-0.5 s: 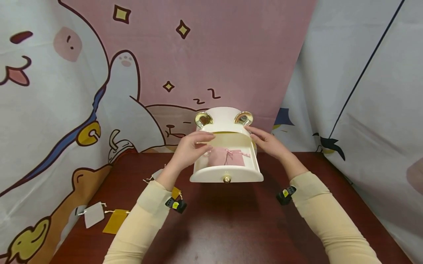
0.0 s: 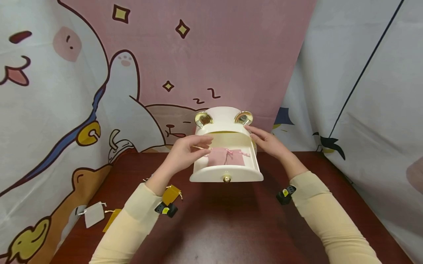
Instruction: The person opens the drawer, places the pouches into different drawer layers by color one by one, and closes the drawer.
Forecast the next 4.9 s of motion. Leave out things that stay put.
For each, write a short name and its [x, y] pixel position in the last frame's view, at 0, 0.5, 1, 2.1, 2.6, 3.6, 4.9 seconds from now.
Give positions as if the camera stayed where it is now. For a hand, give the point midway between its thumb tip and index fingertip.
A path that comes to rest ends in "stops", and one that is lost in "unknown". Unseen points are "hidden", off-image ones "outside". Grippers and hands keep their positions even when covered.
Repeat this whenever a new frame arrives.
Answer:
cream arched drawer with gold knob: [226, 166] [226, 166] [226, 166] [226, 166] [226, 160] [226, 144] [225, 141]
left hand: [215, 146] [212, 160] [223, 179] [232, 183] [234, 174] [231, 149] [230, 146]

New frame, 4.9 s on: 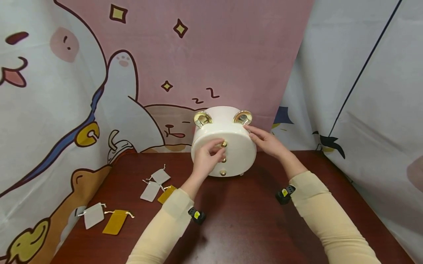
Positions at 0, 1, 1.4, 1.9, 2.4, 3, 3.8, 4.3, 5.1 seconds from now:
cream rectangular drawer with gold knob: [229, 159] [229, 159] [227, 158] [226, 160] [225, 163] [226, 170] [228, 176] stops
left hand: [230, 146] [230, 161] [230, 161] [231, 164] [231, 173] [233, 185] [234, 194] [232, 194] [201, 183]

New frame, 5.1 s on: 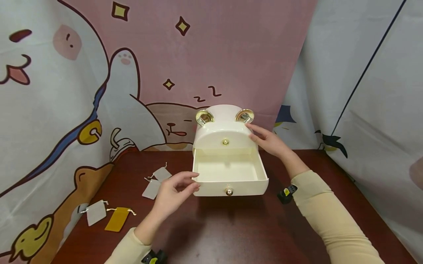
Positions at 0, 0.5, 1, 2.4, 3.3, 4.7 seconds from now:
gray drawstring pouch: [96, 213] [96, 213] [96, 213] [97, 215] [98, 216] [143, 186]
left hand: [203, 181] [168, 178] [128, 184] [96, 205] [99, 206] [144, 174]

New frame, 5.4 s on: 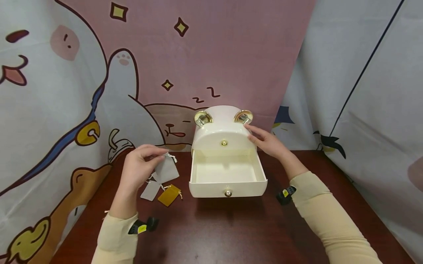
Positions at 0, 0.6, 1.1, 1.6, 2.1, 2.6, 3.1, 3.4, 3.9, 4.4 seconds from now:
gray drawstring pouch: [166, 169] [211, 164] [235, 165] [240, 175] stops
left hand: [170, 155] [218, 149] [243, 150] [247, 152] [231, 156] [206, 152] [184, 156] [173, 163] [159, 172] [157, 181]

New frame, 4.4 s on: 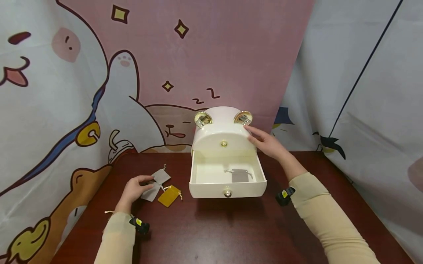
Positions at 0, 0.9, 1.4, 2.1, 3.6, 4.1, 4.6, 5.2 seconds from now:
gray drawstring pouch: [151, 192] [151, 193] [152, 194] [148, 195] [188, 161] [208, 162] [225, 177] [225, 177]
left hand: [157, 182] [157, 186] [156, 187] [150, 185] [190, 148] [211, 148] [221, 152] [208, 156]

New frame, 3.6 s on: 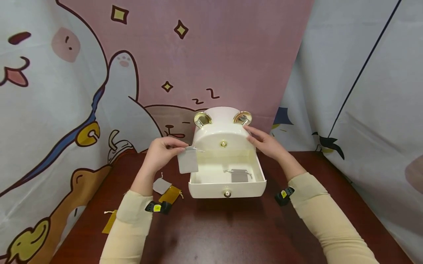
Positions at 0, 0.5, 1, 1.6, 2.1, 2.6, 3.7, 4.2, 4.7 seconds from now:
gray drawstring pouch: [188, 161] [208, 162] [225, 178] stops
left hand: [190, 148] [211, 148] [221, 152] [207, 156] [187, 157] [174, 163] [161, 177] [161, 181] [161, 184]

